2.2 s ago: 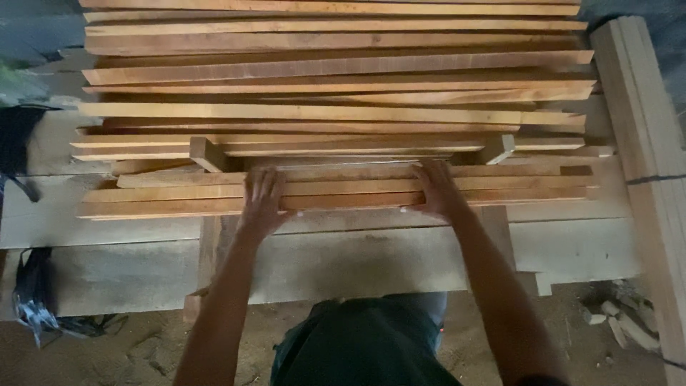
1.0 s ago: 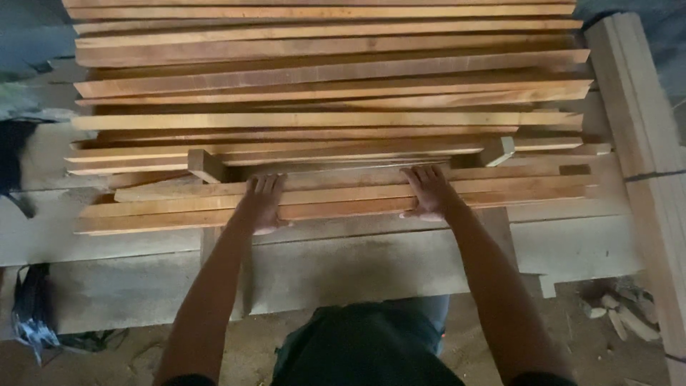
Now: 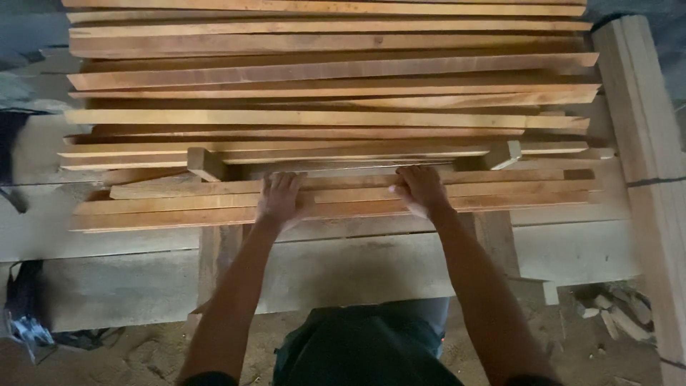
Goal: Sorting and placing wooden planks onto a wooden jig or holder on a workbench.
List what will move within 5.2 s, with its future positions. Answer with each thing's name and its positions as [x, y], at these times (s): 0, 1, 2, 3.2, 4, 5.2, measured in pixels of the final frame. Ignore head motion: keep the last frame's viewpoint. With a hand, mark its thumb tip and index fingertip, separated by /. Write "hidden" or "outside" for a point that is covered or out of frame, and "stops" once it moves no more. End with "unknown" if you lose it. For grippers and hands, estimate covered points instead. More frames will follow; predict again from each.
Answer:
orange-brown wooden plank: [334, 91] [334, 91] [334, 91] [349, 98] [336, 139] [330, 247]
left hand: [306, 207]/[302, 175] [280, 183]/[270, 198] [261, 142]/[253, 132] [269, 115]/[250, 87] [268, 152]/[248, 135] [273, 263]/[259, 242]
right hand: [393, 193]/[396, 175] [406, 177]/[421, 188] [409, 139]/[415, 121] [393, 120]/[413, 106] [402, 147]/[423, 130] [400, 244]/[414, 224]

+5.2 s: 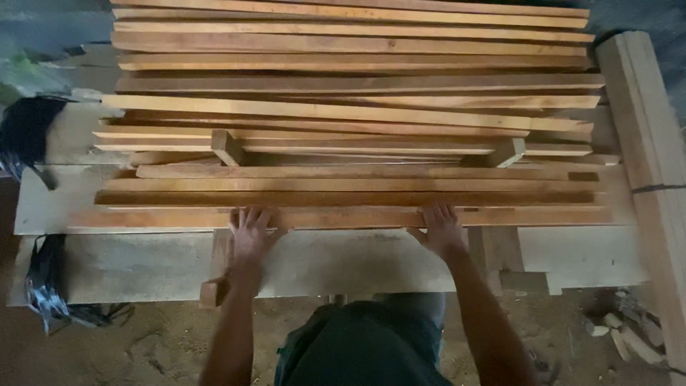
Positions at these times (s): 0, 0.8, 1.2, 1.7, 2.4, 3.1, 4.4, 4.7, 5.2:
orange-brown wooden plank: [341, 218] [345, 224] [343, 226] [343, 218] [343, 212] [348, 204] stops
left hand: [286, 232]/[275, 212] [284, 235]/[283, 224] [277, 230]/[279, 222] [283, 230]/[283, 217] [281, 221]/[279, 211] [313, 204]/[303, 169] [300, 168]/[293, 166] [296, 154]/[295, 152] [287, 122]/[285, 98]
right hand: [406, 228]/[420, 211] [417, 232]/[426, 218] [421, 225]/[425, 215] [421, 224]/[423, 214] [418, 217]/[426, 207] [411, 210]/[421, 174] [410, 179]/[415, 166] [418, 158]/[426, 159] [423, 129]/[429, 104]

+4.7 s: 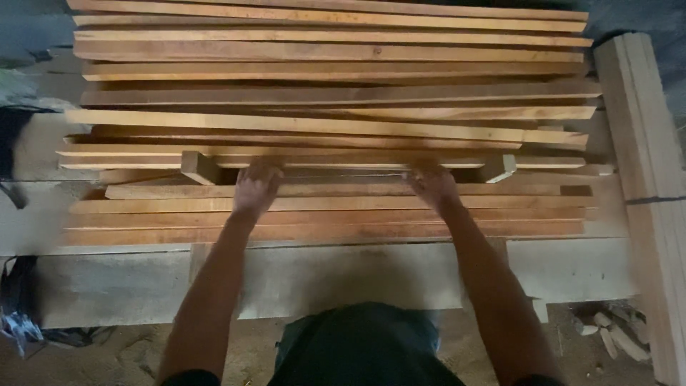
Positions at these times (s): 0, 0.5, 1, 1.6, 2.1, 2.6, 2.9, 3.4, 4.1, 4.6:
pale yellow wooden plank: [327, 127] [327, 127] [340, 132] [335, 138] [311, 143] [325, 159] [332, 197] [330, 237] stops
left hand: [279, 173]/[277, 170] [267, 140]/[264, 115] [271, 137]/[263, 113] [267, 145]/[258, 129] [269, 151]/[256, 130] [245, 154]/[242, 143] [278, 205]/[264, 188] [280, 245]/[265, 227] [282, 247]/[274, 231] [274, 244]/[262, 224]
right hand: [408, 177]/[416, 176] [413, 145]/[419, 118] [402, 142]/[413, 126] [410, 153]/[420, 137] [430, 148]/[432, 137] [441, 146]/[443, 142] [430, 191]/[440, 177] [418, 240]/[426, 225] [414, 244]/[422, 229] [416, 239]/[427, 224]

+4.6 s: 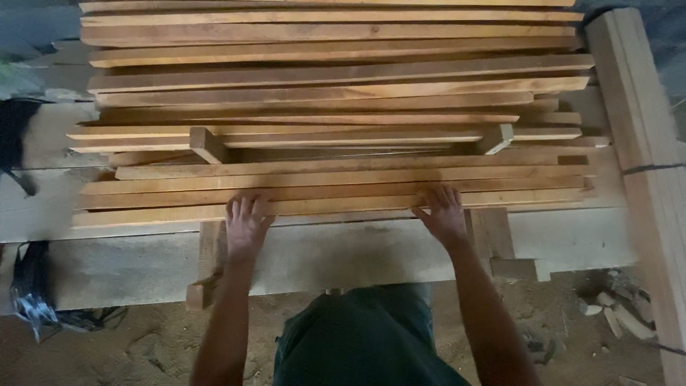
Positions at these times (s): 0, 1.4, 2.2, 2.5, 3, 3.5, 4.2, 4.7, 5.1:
left hand: [276, 218]/[263, 198] [278, 222]/[268, 214] [326, 214]/[324, 172] [345, 208]/[356, 168] [291, 220]/[288, 165] [292, 217]/[289, 162] [338, 209]/[345, 170] [306, 212]/[298, 162] [299, 187]/[291, 157]
right hand: [412, 209]/[422, 194] [415, 211]/[420, 196] [375, 215]/[384, 163] [363, 213]/[364, 164] [403, 213]/[397, 165] [398, 211]/[396, 161] [357, 216]/[350, 172] [394, 207]/[393, 163] [393, 184]/[403, 151]

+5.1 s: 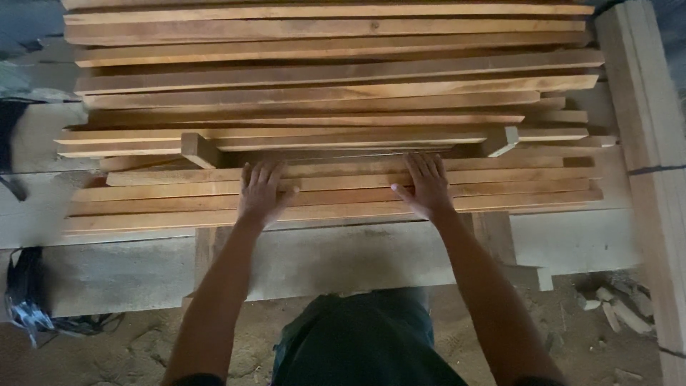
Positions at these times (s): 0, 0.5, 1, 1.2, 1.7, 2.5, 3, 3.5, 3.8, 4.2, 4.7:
dark brown wooden plank: [340, 74] [340, 74] [340, 74] [340, 74] [340, 74] [345, 69] [346, 76] [333, 100] [332, 143] [339, 184] [342, 233]
left hand: [294, 192]/[285, 161] [282, 166]/[276, 171] [276, 168]/[272, 169] [276, 167]/[273, 170] [268, 123]/[262, 118] [265, 90]/[251, 73] [254, 94]/[248, 77] [236, 111]/[228, 98] [243, 158]/[223, 141] [272, 200]/[240, 176] [274, 248]/[243, 231]
right hand: [392, 189]/[403, 155] [399, 175]/[412, 180] [404, 167]/[412, 176] [403, 166]/[411, 174] [411, 124]/[418, 122] [400, 77]/[412, 52] [408, 84]/[413, 77] [427, 112]/[433, 84] [424, 148]/[438, 125] [426, 187]/[444, 163] [415, 238]/[436, 216]

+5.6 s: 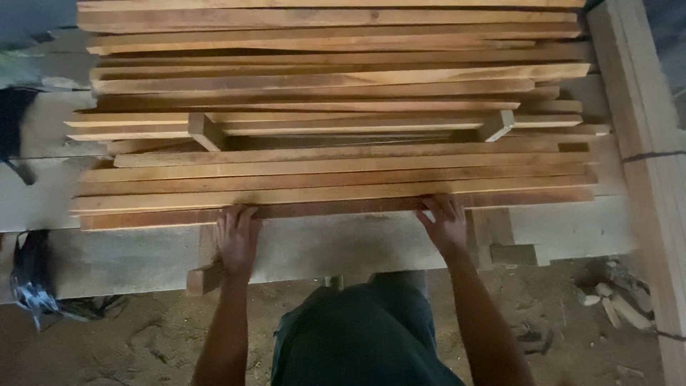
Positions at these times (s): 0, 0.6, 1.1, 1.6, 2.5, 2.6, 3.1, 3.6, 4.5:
left hand: [262, 221]/[258, 209] [277, 220]/[261, 207] [312, 217]/[315, 172] [313, 222]/[314, 176] [296, 170]/[286, 148] [300, 164]/[289, 147] [296, 154]/[286, 143] [288, 138]/[278, 128] outside
right hand: [413, 212]/[424, 202] [406, 213]/[423, 187] [373, 215]/[368, 165] [371, 216]/[368, 166] [373, 169]/[375, 137] [376, 169]/[381, 139] [377, 163]/[384, 142] [396, 129]/[401, 127] outside

